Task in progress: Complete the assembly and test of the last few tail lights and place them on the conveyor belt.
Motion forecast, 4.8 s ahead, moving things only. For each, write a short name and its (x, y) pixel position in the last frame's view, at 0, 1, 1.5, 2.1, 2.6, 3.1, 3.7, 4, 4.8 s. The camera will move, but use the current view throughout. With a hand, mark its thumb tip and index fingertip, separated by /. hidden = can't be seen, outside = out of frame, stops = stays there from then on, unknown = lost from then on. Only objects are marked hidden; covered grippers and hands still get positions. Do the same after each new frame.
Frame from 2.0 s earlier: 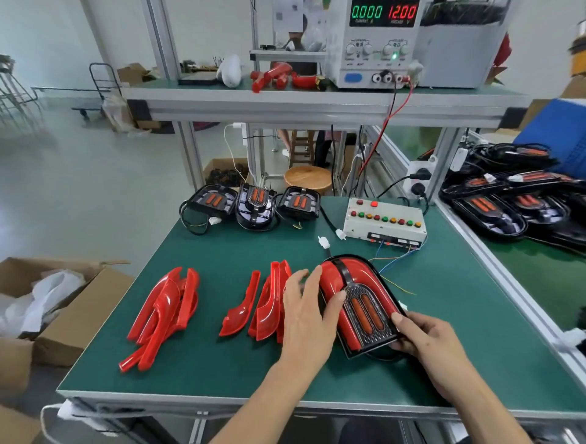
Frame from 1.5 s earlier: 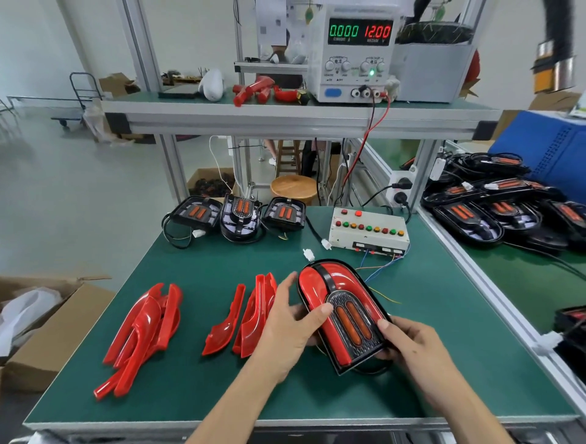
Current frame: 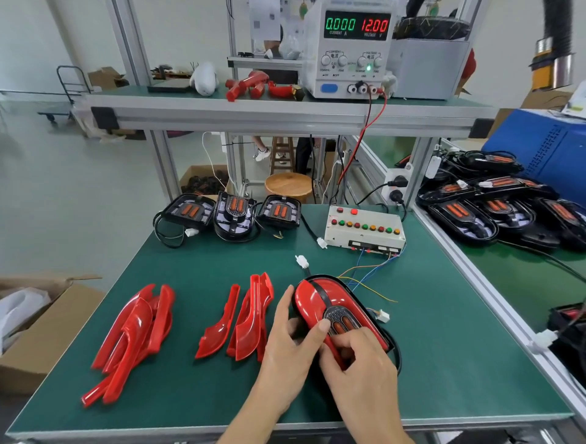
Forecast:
black tail light with cable: (337, 316) (340, 318) (341, 317) (347, 296) (341, 298) (337, 304) (335, 316) (343, 316) (344, 315)
left hand: (331, 323)/(296, 284) (328, 331)/(296, 292) (315, 310)/(293, 287) (320, 300)/(295, 273) (290, 275)/(298, 273) (293, 279)/(303, 277) (293, 276)/(305, 281) (308, 279)/(315, 290) (327, 296)/(328, 288)
right hand: (318, 349)/(328, 353) (320, 358)/(332, 361) (348, 371)/(371, 374) (346, 324)/(336, 335) (342, 339)/(332, 336) (338, 346)/(331, 346) (355, 296)/(363, 311) (313, 276)/(318, 273) (319, 279)/(322, 273)

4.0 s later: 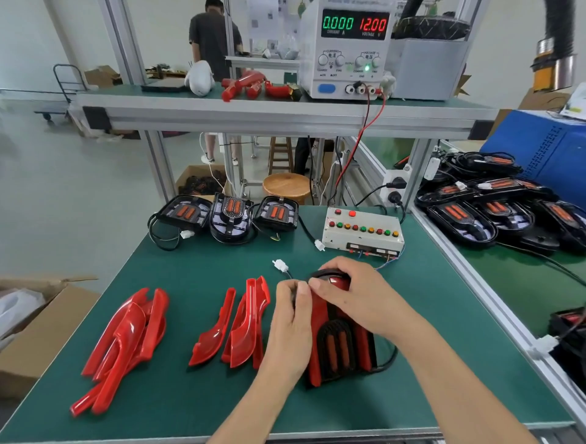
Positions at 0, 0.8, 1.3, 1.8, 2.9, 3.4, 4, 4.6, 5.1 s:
black tail light with cable: (339, 330) (339, 328) (355, 326) (367, 328) (434, 334) (436, 325) (446, 306) stops
curved red lens cover: (318, 322) (313, 324) (330, 316) (340, 318) (409, 323) (411, 313) (416, 311) (424, 307) (424, 307)
white test connector with colored wires: (382, 321) (382, 321) (382, 321) (382, 321) (382, 321) (382, 321) (382, 321) (384, 319) (363, 270)
left hand: (304, 284)/(311, 295) (324, 302)/(325, 293) (333, 337)/(334, 330) (344, 352)/(342, 331) (321, 314)/(309, 303) (341, 319)/(348, 324) (358, 288)/(369, 270) (385, 312)/(384, 311) (357, 268)/(366, 263)
right hand: (309, 281)/(314, 277) (316, 285)/(318, 277) (335, 261)/(336, 267) (338, 264)/(338, 273) (407, 287)/(407, 304) (418, 282)/(429, 300) (362, 295)/(358, 293) (391, 264)/(377, 271) (383, 275)/(378, 285)

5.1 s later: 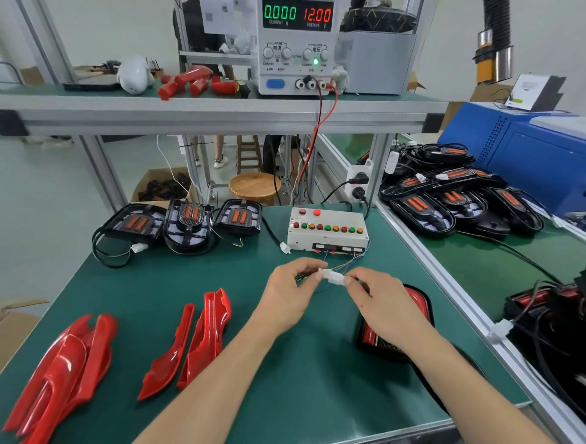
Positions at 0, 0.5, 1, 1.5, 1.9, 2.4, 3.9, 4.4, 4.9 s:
black tail light with cable: (389, 328) (389, 328) (389, 328) (389, 328) (389, 328) (389, 328) (391, 309) (402, 298) (416, 295)
curved red lens cover: (369, 332) (369, 332) (369, 332) (369, 332) (369, 332) (369, 332) (367, 298) (377, 288) (391, 285)
white test connector with colored wires: (326, 274) (324, 274) (328, 282) (330, 294) (332, 298) (319, 299) (310, 303) stops
left hand: (320, 272)/(328, 266) (318, 278)/(329, 263) (322, 283)/(329, 268) (323, 294)/(335, 269) (325, 295)/(346, 269) (311, 294)/(315, 295) (305, 232)/(310, 226) (293, 241)/(299, 230) (293, 240)/(301, 227)
right hand: (347, 277)/(341, 289) (347, 277)/(342, 290) (346, 279)/(341, 295) (338, 293)/(345, 316) (339, 293)/(347, 320) (390, 267)/(398, 294) (392, 357)/(398, 342) (401, 347)/(404, 334) (410, 340)/(408, 328)

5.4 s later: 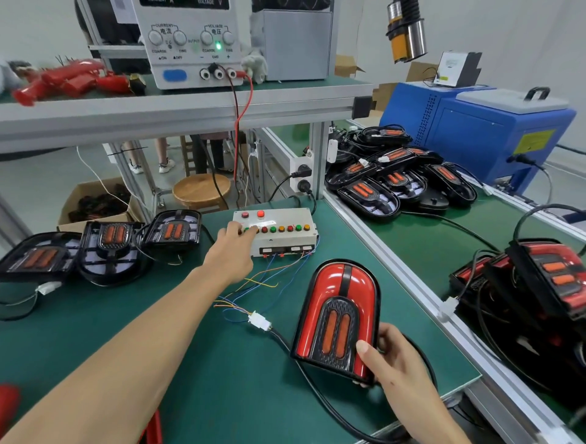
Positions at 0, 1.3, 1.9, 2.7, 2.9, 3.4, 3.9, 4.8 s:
black tail light with cable: (338, 320) (341, 319) (339, 321) (340, 320) (340, 321) (340, 322) (336, 327) (332, 332)
curved red lens cover: (313, 309) (323, 309) (311, 312) (312, 312) (313, 313) (311, 313) (305, 327) (287, 329)
left hand: (239, 256)/(251, 225) (243, 253)/(256, 224) (276, 254)/(285, 226) (290, 250)/(300, 223) (287, 251)/(300, 223) (288, 251)/(302, 222) (267, 309)/(269, 305) (254, 329)/(248, 324)
right hand: (357, 346)/(355, 333) (358, 345)/(358, 331) (359, 346)/(359, 335) (357, 347)/(360, 335) (356, 345)/(359, 335) (357, 352)/(359, 335) (355, 339)/(361, 338) (261, 350)/(275, 344)

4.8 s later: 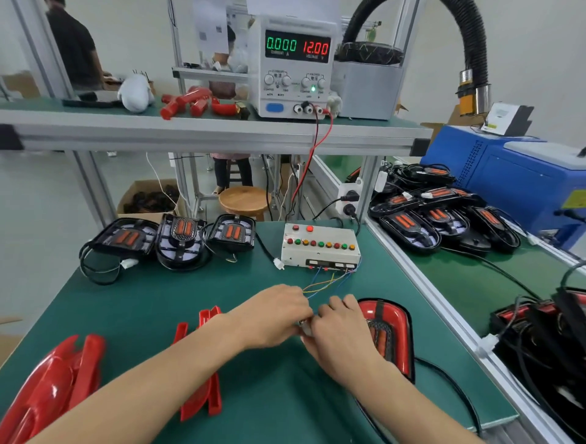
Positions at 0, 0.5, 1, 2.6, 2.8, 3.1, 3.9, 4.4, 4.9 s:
black tail light with cable: (385, 337) (385, 337) (385, 337) (442, 328) (440, 320) outside outside outside hidden
curved red lens cover: (367, 309) (367, 309) (367, 309) (497, 317) (471, 310) outside outside outside hidden
white test connector with colored wires: (303, 323) (290, 334) hidden hidden hidden (330, 339) stops
left hand: (305, 328)/(300, 323) (284, 331)/(292, 323) (363, 349)/(340, 343) unknown
right hand: (307, 348)/(323, 345) (316, 348)/(333, 352) (355, 273)/(355, 280) (439, 350)/(427, 356) (470, 358)/(460, 351) outside outside outside (501, 383)/(501, 367)

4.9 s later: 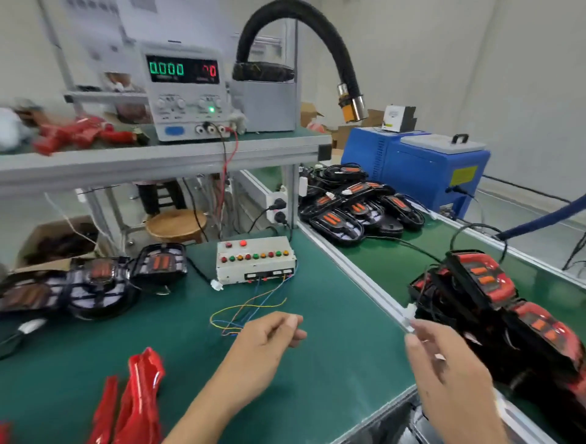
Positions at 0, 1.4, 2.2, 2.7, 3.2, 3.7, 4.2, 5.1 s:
black tail light with cable: (159, 263) hidden (222, 286) (261, 355) (223, 393) (217, 402) (217, 400) (225, 400)
curved red lens cover: (136, 403) (136, 403) (136, 403) (136, 403) (136, 403) (143, 392) (150, 388) (183, 377)

